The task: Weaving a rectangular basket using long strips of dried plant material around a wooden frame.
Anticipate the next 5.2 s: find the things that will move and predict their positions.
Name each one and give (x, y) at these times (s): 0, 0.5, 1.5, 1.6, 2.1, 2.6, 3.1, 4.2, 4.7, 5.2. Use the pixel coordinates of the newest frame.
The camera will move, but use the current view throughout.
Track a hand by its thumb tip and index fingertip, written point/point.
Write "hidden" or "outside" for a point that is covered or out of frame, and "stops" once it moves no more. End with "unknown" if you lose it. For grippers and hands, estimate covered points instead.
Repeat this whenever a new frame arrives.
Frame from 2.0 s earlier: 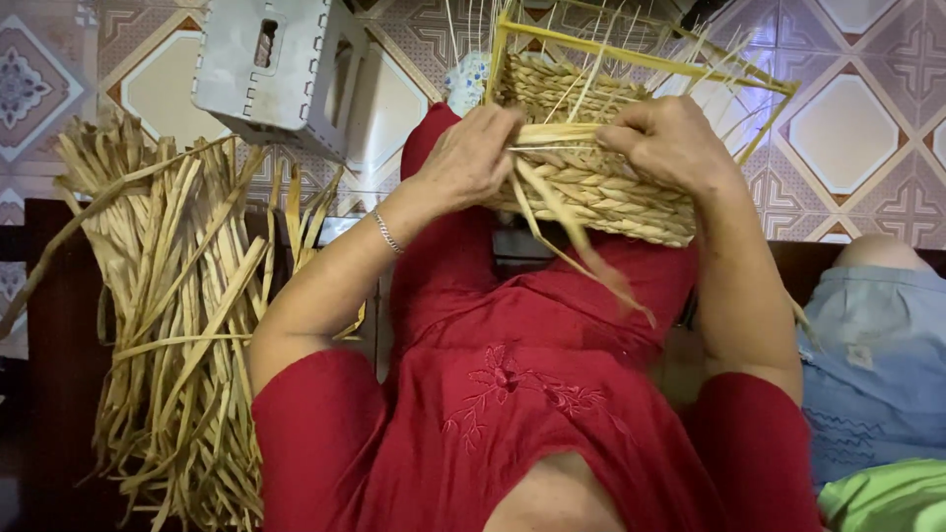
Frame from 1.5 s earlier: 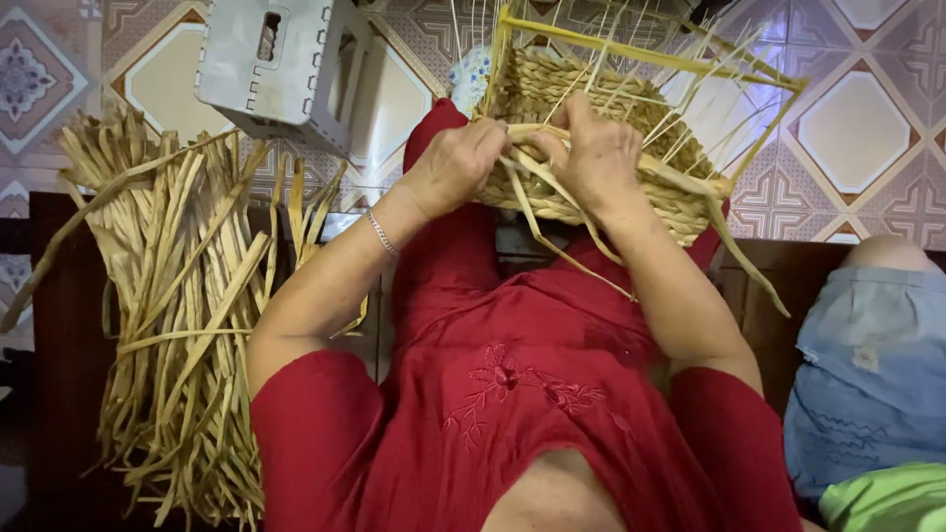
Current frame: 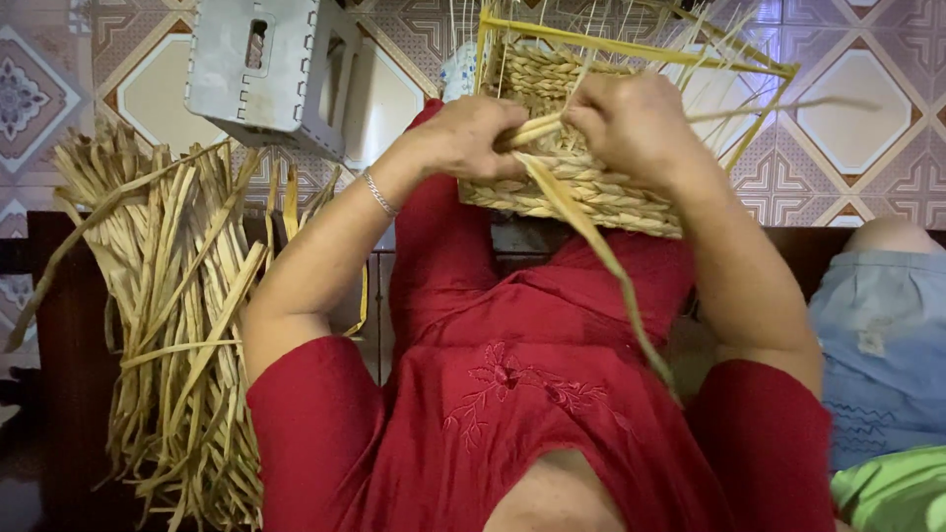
thick dried plant strip: (609, 259) (616, 262) (607, 267) (614, 278) (726, 170) (698, 157) (715, 171) (736, 221) (635, 224) (624, 261)
thin dried plant strands: (695, 118) (655, 146) (670, 196) (668, 207) (624, 218) (587, 227) (581, 223) (579, 142) (600, 144) (605, 147)
left hand: (526, 172)/(508, 153) (509, 159)/(514, 142) (525, 125)/(527, 103) (526, 123)/(532, 71) (527, 147)/(547, 140) (547, 154)/(546, 129) (536, 150)/(523, 148) (551, 185)/(561, 150) (554, 152)/(566, 137) (552, 153)/(543, 147)
right hand: (573, 111)/(582, 119) (543, 134)/(568, 121) (557, 157)/(576, 150) (542, 186)/(578, 174) (591, 149)/(611, 146) (599, 139)/(640, 130) (555, 146)/(600, 152) (582, 138)/(603, 125) (619, 138)/(622, 139) (578, 146)/(618, 156)

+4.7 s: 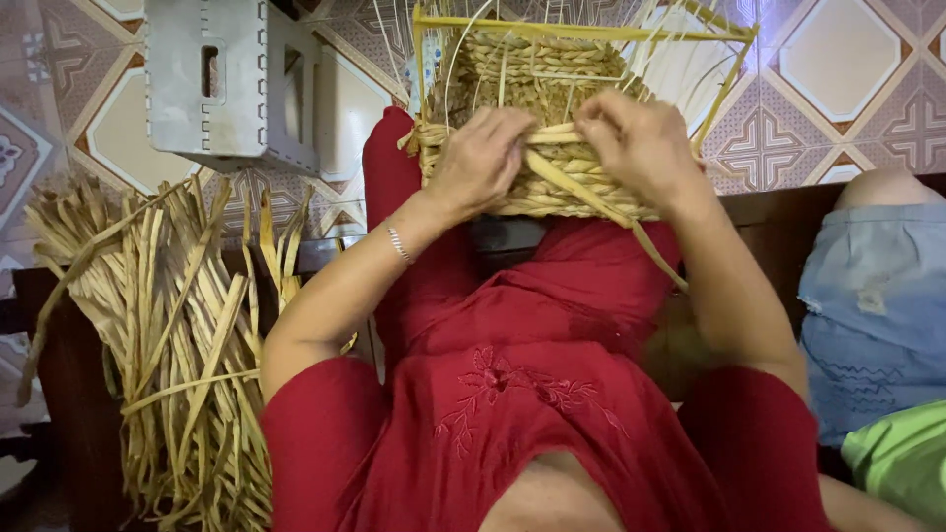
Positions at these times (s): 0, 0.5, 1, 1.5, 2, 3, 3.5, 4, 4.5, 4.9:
thick dried plant strip: (609, 210) (601, 248) (616, 254) (654, 220) (531, 159) (621, 208) (546, 165) (554, 177) (759, 132) (571, 64)
thin dried plant strands: (562, 133) (568, 135) (569, 143) (592, 171) (588, 162) (603, 158) (650, 165) (676, 166) (686, 171) (693, 174)
narrow golden dried plant strip: hidden hidden hidden hidden (250, 228) (608, 129) (545, 130) (600, 110) (579, 128) (564, 141)
left hand: (519, 145)/(529, 128) (517, 146)/(507, 141) (531, 116)/(516, 104) (301, 201)/(275, 205) (258, 241)/(262, 246) (502, 137)/(501, 105) (508, 153)/(500, 152) (518, 113)/(520, 100) (526, 148)/(541, 135) (537, 120)/(533, 94)
right hand: (582, 124)/(586, 124) (544, 136)/(586, 142) (538, 174)/(564, 144) (533, 171)/(533, 151) (530, 169)/(532, 147) (869, 88)/(851, 74) (538, 133)/(546, 128) (555, 143)/(568, 136) (614, 133)/(632, 120) (572, 117)/(578, 114)

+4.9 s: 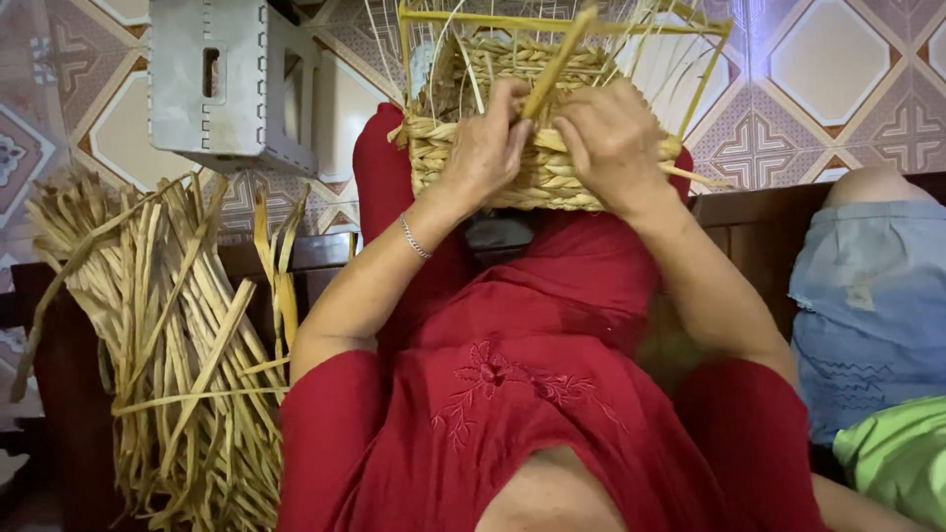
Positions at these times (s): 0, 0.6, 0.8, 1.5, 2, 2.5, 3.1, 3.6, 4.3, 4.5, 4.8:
thick dried plant strip: (559, 66) (536, 41) (509, 70) (473, 37) (433, 58) (489, 73) (606, 145) (671, 189) (710, 163) (713, 174) (727, 184)
thin dried plant strands: (680, 171) (575, 199) (572, 190) (577, 181) (563, 179) (563, 179) (565, 188) (560, 182) hidden hidden hidden
narrow golden dried plant strip: (550, 140) (598, 206) (602, 203) (592, 206) (592, 207) (592, 207) (596, 226) (599, 230) (588, 161) (657, 258) (624, 134)
left hand: (528, 122)/(523, 97) (528, 135)/(537, 142) (527, 130)/(539, 124) (556, 115)/(539, 126) (479, 68)/(480, 76) (502, 90)/(498, 78) (543, 121)/(527, 135) (535, 115)/(515, 124) (545, 110)/(536, 118) (528, 126)/(547, 120) (522, 157)/(557, 112)
right hand: (561, 118)/(566, 115) (558, 110)/(549, 99) (583, 102)/(576, 79) (594, 129)/(588, 137) (574, 98)/(580, 108) (597, 161)/(602, 132) (660, 163)/(647, 189) (740, 185)/(717, 196) (566, 174)/(572, 126) (568, 170)/(565, 131) (576, 121)/(581, 115)

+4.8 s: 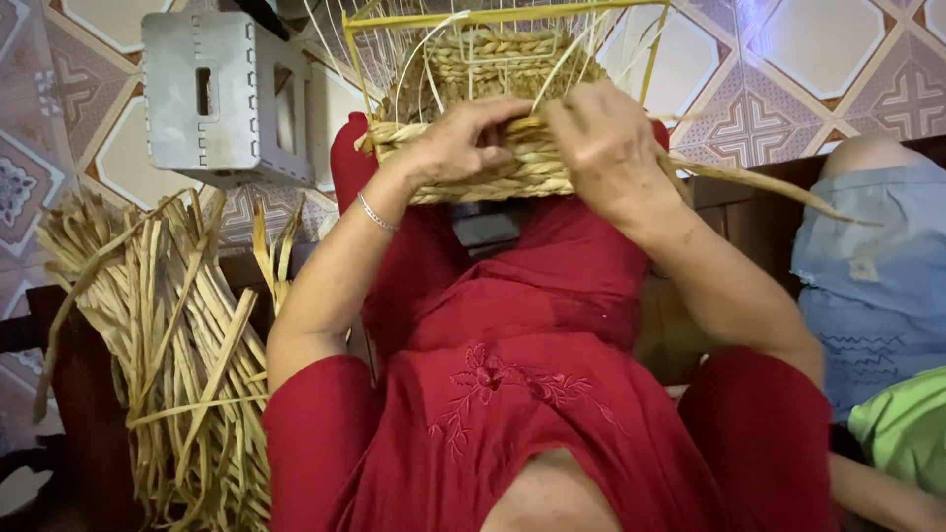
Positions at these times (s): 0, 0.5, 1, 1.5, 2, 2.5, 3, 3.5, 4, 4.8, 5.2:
thick dried plant strip: (709, 173) (628, 211) (602, 207) (589, 175) (792, 117) (804, 102) (737, 122) (757, 183) (784, 172) (809, 198) (613, 142)
narrow golden dried plant strip: (591, 130) (570, 108) (588, 130) (587, 141) (602, 189) (614, 229) (626, 216) (621, 216) (636, 131) (618, 98) (608, 117)
left hand: (505, 159)/(537, 112) (523, 121)/(529, 105) (518, 124)/(511, 125) (534, 113)/(540, 82) (550, 111)/(546, 120) (563, 150)/(542, 148) (546, 152)/(539, 140) (543, 107)/(544, 93) (564, 135)/(573, 131) (566, 129)/(560, 114) (554, 107)/(540, 112)
right hand: (554, 120)/(558, 114) (565, 117)/(587, 118) (552, 122)/(582, 131) (567, 158)/(602, 151) (621, 110)/(639, 116) (611, 111)/(624, 106) (562, 122)/(598, 117) (587, 140)/(611, 133) (620, 133)/(617, 125) (585, 125)/(614, 96) (598, 122)/(637, 127)

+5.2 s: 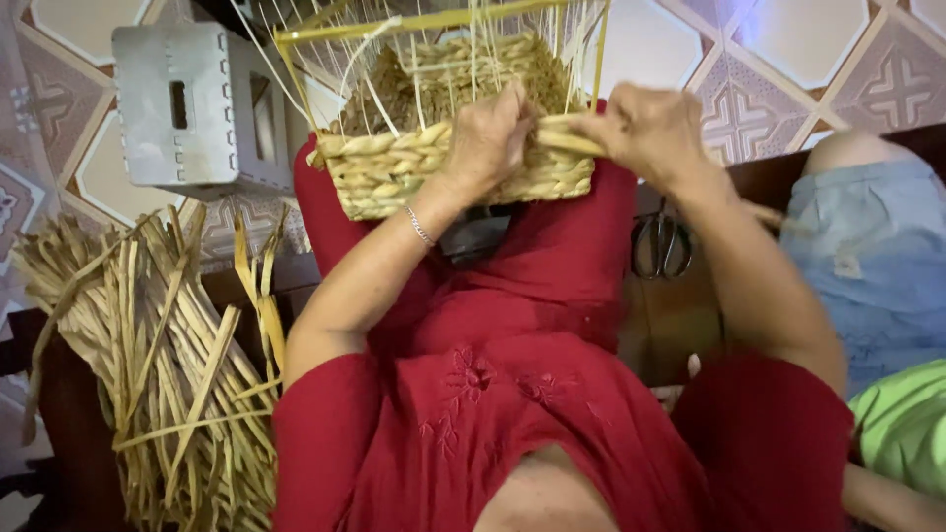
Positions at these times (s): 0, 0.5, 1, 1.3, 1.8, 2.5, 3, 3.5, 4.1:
thick dried plant strip: (584, 145) (608, 191) stops
narrow golden dried plant strip: (576, 121) (591, 126) (570, 130) (592, 144) stops
long flat dried plant strip: hidden hidden (209, 336) (233, 331) (418, 290) (388, 190) (351, 145) (350, 131) (438, 133)
left hand: (536, 110)/(522, 116) (357, 153)/(356, 143) (244, 310)/(245, 318) (231, 261)/(234, 258) (468, 180)/(457, 96) (428, 192)/(416, 146) (425, 146)/(435, 122) (446, 122)/(451, 117) (450, 141)/(445, 114)
right hand: (581, 123)/(620, 127) (590, 121)/(601, 136) (594, 117)/(605, 132) (623, 91)/(633, 91) (486, 181)/(480, 162) (607, 107)/(611, 75) (563, 147)/(548, 138) (521, 180)/(523, 173) (506, 167)/(497, 150)

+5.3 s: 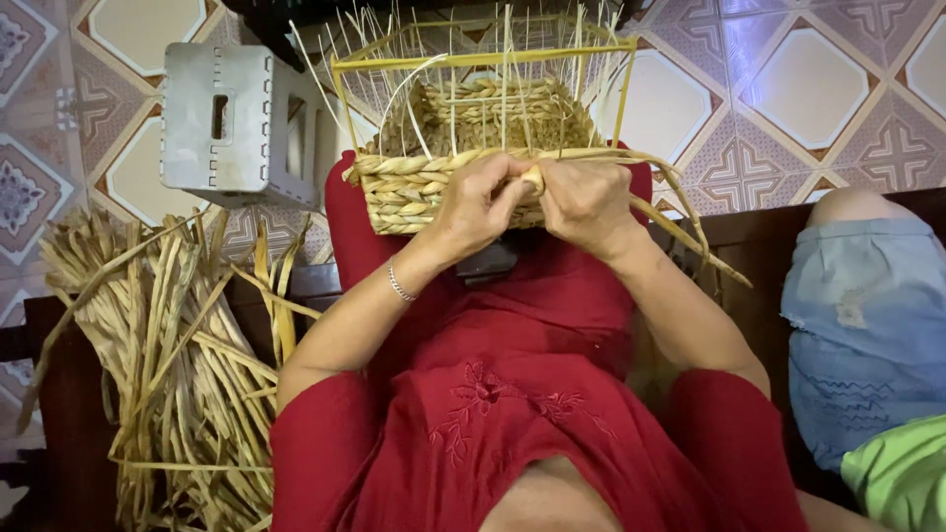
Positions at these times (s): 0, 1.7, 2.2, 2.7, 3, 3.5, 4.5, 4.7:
thick dried plant strip: (662, 220) (662, 220) (662, 220) (662, 220) (585, 168) (711, 241) (765, 144) (755, 134)
long flat dried plant strip: (525, 177) (574, 177) (689, 104) (791, 231) (834, 179) (842, 190) (863, 169) (825, 233)
left hand: (529, 187)/(529, 167) (556, 195)/(548, 224) (514, 226)/(502, 238) (544, 155)/(548, 133) (539, 168)/(535, 155) (541, 161)/(536, 153) (550, 162)/(578, 135) (578, 171)/(562, 163)
right hand: (544, 171)/(546, 178) (743, 7)/(725, 3) unknown

